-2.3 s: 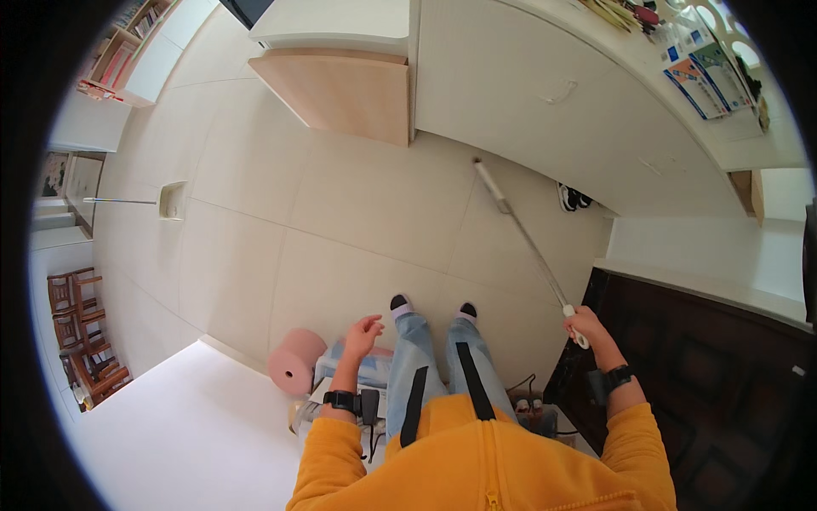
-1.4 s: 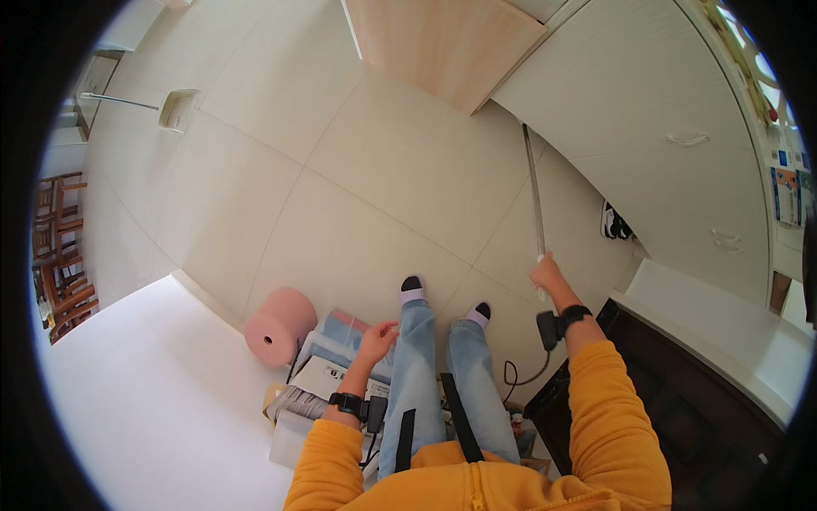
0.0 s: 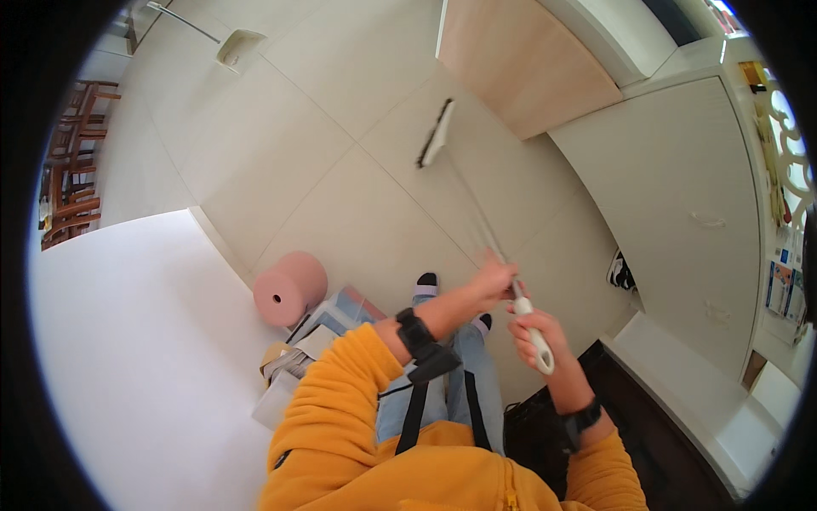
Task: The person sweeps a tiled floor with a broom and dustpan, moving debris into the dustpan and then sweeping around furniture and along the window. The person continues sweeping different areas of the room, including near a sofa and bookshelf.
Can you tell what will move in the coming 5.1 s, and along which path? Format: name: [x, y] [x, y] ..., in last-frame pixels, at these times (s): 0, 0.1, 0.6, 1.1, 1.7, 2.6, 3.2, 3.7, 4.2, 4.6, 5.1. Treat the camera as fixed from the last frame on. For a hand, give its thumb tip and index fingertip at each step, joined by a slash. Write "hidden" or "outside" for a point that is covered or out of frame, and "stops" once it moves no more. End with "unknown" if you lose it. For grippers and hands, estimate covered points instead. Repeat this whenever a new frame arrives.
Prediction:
white broom with metal handle: [475, 210] [522, 213] [464, 175] [519, 185] [442, 152] [436, 204] [563, 291] [461, 179] [410, 186] [346, 105] [468, 140]
left hand: [516, 271]/[506, 266] [559, 284]/[549, 279] [474, 206]/[477, 210] [542, 232]/[540, 237] [476, 217]/[477, 217] [443, 258]/[446, 267] [437, 281]/[440, 274] [411, 289]/[413, 281] [324, 268]/[328, 262] [315, 263]/[320, 257] [279, 251]/[283, 245]
right hand: [519, 318]/[510, 313] [554, 332]/[548, 324] [460, 210]/[463, 216] [528, 265]/[529, 260] [479, 268]/[478, 255] [439, 333]/[438, 320] [555, 346]/[557, 343] [512, 238]/[505, 238] [431, 246]/[435, 249] [388, 162]/[389, 159] [495, 161]/[502, 162]

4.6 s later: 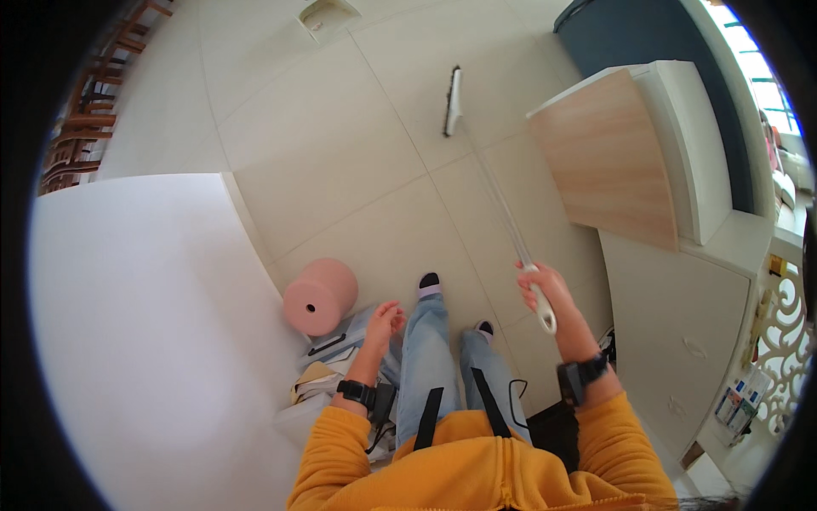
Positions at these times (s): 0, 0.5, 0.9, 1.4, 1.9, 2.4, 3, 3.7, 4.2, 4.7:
white broom with metal handle: [495, 194] [580, 274] [534, 120] [527, 148] [505, 111] [453, 67] [362, 71] outside outside outside
left hand: [393, 310]/[396, 304] [364, 294]/[367, 287] [366, 273]/[367, 266] [388, 255]/[388, 248] [356, 292]/[354, 283] [267, 255]/[269, 249] [244, 197]/[246, 192] [213, 103]/[217, 102] [185, 46]/[191, 45] outside
right hand: [525, 277]/[520, 268] [593, 300]/[597, 303] [536, 154]/[543, 156] [615, 184]/[607, 184] [568, 99]/[562, 100] [528, 82]/[511, 75] [415, 45]/[417, 50] [473, 9]/[475, 13] outside/[395, 1] outside

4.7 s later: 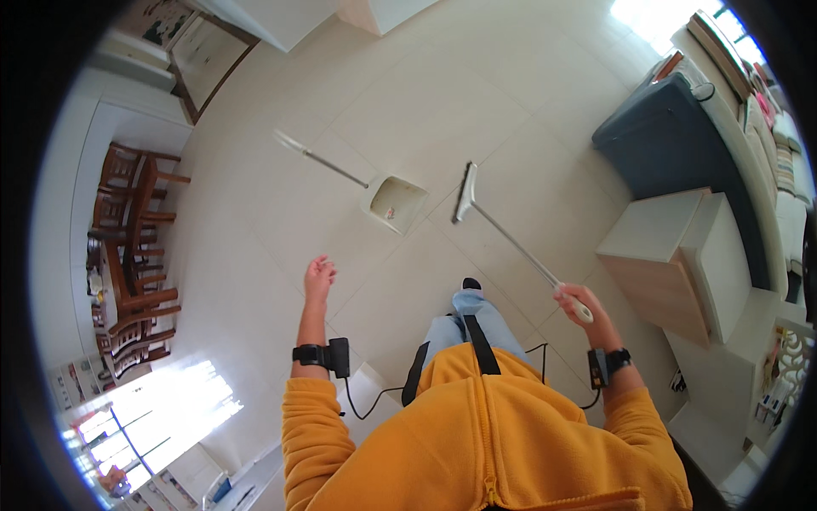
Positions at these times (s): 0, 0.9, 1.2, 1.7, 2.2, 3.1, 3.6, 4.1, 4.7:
white broom with metal handle: [514, 243] [514, 247] [481, 272] [553, 341] [488, 315] [493, 299] [440, 274] [478, 296] [431, 174]
long-handled cream dustpan: [392, 201] [394, 198] [394, 199] [419, 209] [424, 212] [400, 204] [404, 202] [399, 180] [306, 170]
left hand: [329, 264]/[327, 256] [290, 161]/[296, 148] [301, 165]/[297, 160] [328, 176]/[322, 170] [338, 179]/[333, 175] [310, 181]/[307, 177] [309, 183]/[305, 179] [279, 204]/[275, 201] [241, 266]/[238, 270]
right hand: [564, 290]/[562, 295] [508, 306]/[497, 321] [490, 352]/[478, 367] [519, 399]/[518, 403] [444, 370]/[441, 373] [471, 354]/[470, 360] [444, 370]/[448, 369] [463, 337]/[466, 339] [467, 240]/[471, 244]

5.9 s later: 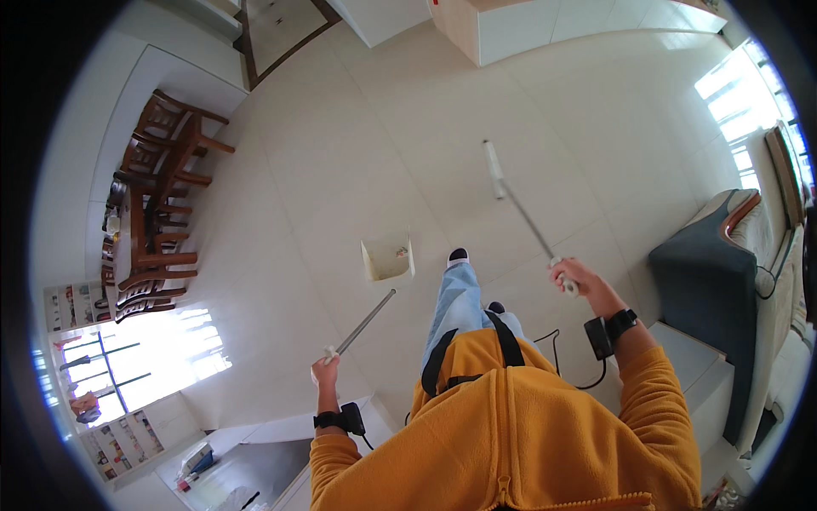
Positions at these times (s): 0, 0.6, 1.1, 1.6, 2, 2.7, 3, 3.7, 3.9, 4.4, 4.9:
white broom with metal handle: [527, 218] [470, 176] [548, 146] [509, 79] [620, 97] [549, 39] [595, 26] [660, 39] [675, 45] [651, 18] [682, 29]
long-handled cream dustpan: [388, 259] [399, 224] [410, 194] [432, 175] [450, 138] hidden hidden hidden hidden hidden hidden
left hand: [337, 357]/[331, 360] [326, 293]/[321, 290] [345, 255]/[341, 254] [348, 224]/[337, 219] [423, 128]/[422, 137] [479, 25]/[479, 30] [519, 18]/[517, 24] outside outside outside outside
right hand: [553, 272]/[552, 273] [527, 199]/[521, 201] [566, 190]/[568, 195] [541, 97]/[538, 99] [639, 122]/[638, 124] [569, 51]/[571, 53] [623, 41]/[620, 38] [683, 57]/[681, 59] [686, 58]/[684, 59] [669, 32]/[669, 33] [697, 43]/[696, 43]

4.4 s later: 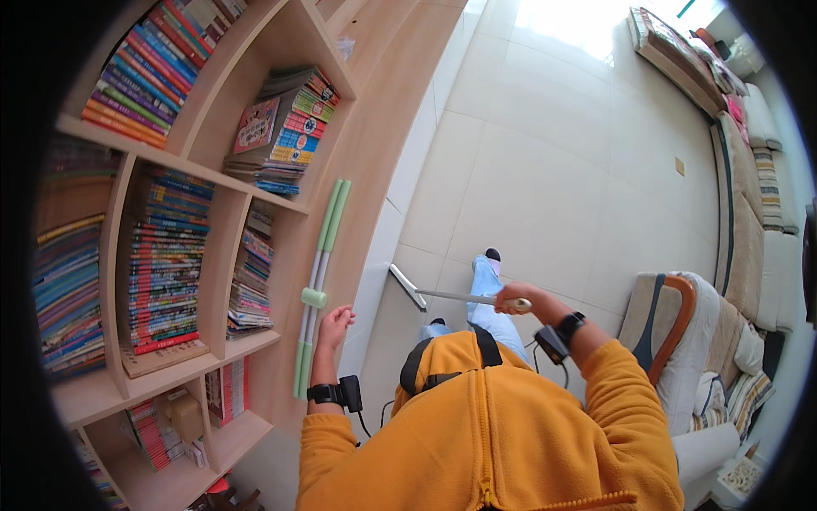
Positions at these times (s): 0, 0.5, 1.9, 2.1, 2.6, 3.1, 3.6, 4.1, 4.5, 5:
white broom with metal handle: [457, 296] [506, 162] [594, 67] [594, 36] outside outside outside outside outside outside
left hand: [347, 312]/[350, 308] [385, 260]/[386, 260] [456, 34]/[457, 38] [465, 16]/[466, 20] outside outside outside outside outside outside
right hand: [499, 303]/[501, 307] [546, 170]/[545, 173] [613, 91]/[612, 91] [613, 54]/[612, 55] [603, 7]/[603, 8] outside outside outside outside outside

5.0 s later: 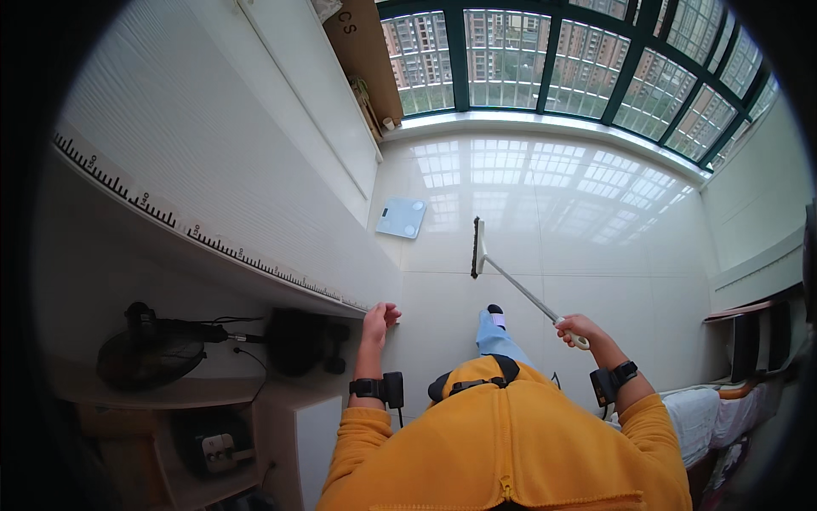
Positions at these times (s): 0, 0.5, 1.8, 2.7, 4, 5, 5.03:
white broom with metal handle: [521, 289] [428, 167] [444, 118] [531, 153] [536, 210] [492, 238] [491, 248]
left hand: [382, 303]/[391, 307] [377, 238]/[381, 237] [384, 179]/[387, 181] [422, 115]/[425, 118] [475, 115]/[477, 119] [487, 120]/[489, 124] [488, 121]/[491, 125]
right hand: [557, 325]/[559, 328] [460, 177]/[460, 183] [472, 124]/[471, 127] [544, 170]/[544, 174] [525, 239]/[521, 240] [468, 260]/[464, 259] [463, 272]/[459, 271]

